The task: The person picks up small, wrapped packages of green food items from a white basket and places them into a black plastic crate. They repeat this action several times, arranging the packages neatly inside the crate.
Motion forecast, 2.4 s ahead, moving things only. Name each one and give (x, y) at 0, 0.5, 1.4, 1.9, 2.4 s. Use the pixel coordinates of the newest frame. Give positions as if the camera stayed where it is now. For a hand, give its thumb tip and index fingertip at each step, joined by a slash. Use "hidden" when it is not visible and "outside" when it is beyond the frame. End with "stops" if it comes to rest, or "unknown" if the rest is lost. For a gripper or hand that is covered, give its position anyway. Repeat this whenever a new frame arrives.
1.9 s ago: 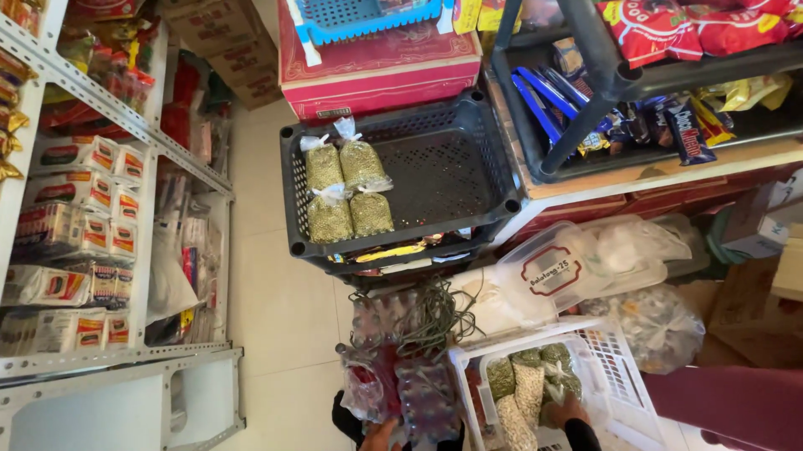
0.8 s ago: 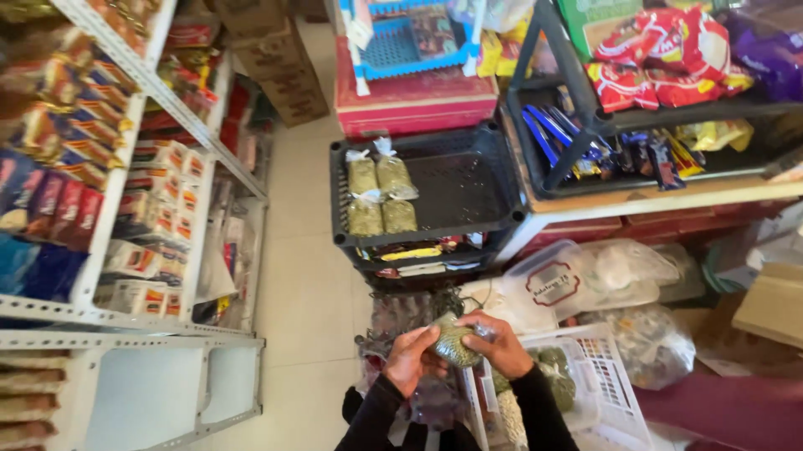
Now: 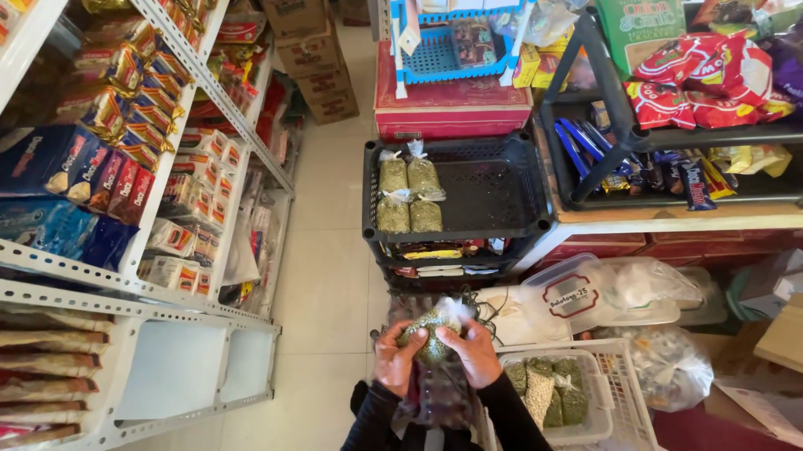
clear bag of green seeds: (434, 336) (438, 333) (429, 330) (431, 316) (423, 221)
left hand: (423, 333)/(423, 326) (433, 338)/(433, 326) (422, 319)/(423, 307) (422, 295)/(422, 287) (416, 206)/(412, 197)
right hand: (441, 333)/(442, 315) (447, 322)/(442, 314) (433, 333)/(430, 321) (436, 320)/(434, 313) (455, 316)/(454, 310)

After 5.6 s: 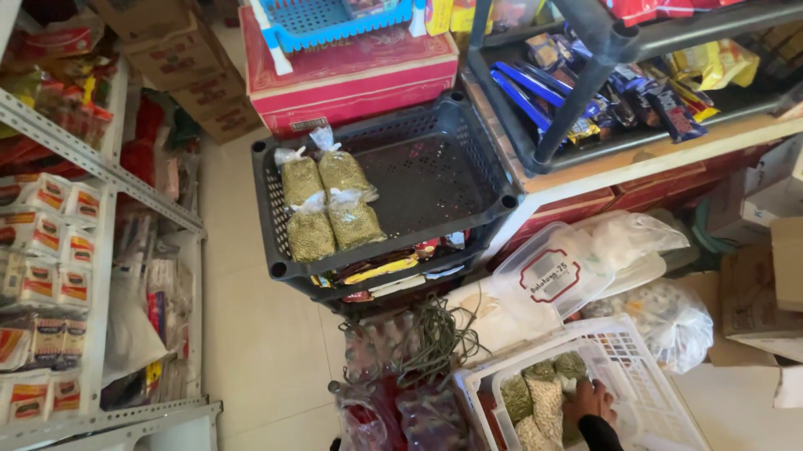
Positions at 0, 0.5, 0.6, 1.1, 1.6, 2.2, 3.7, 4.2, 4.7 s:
clear bag of green seeds: (575, 403) (573, 417) (574, 422) outside outside outside outside outside outside
right hand: (565, 404)/(584, 382) (565, 416)/(577, 398) (571, 420)/(582, 404) outside outside outside outside outside outside

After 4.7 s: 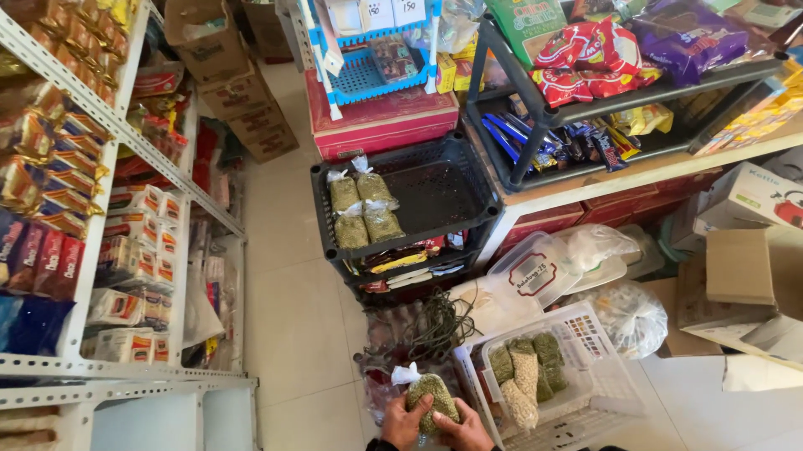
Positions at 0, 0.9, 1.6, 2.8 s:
clear bag of green seeds: (432, 402) (460, 428) outside outside
left hand: (429, 395)/(432, 390) (459, 413)/(457, 407) outside outside
right hand: (435, 411)/(434, 400) (458, 434)/(452, 427) outside outside

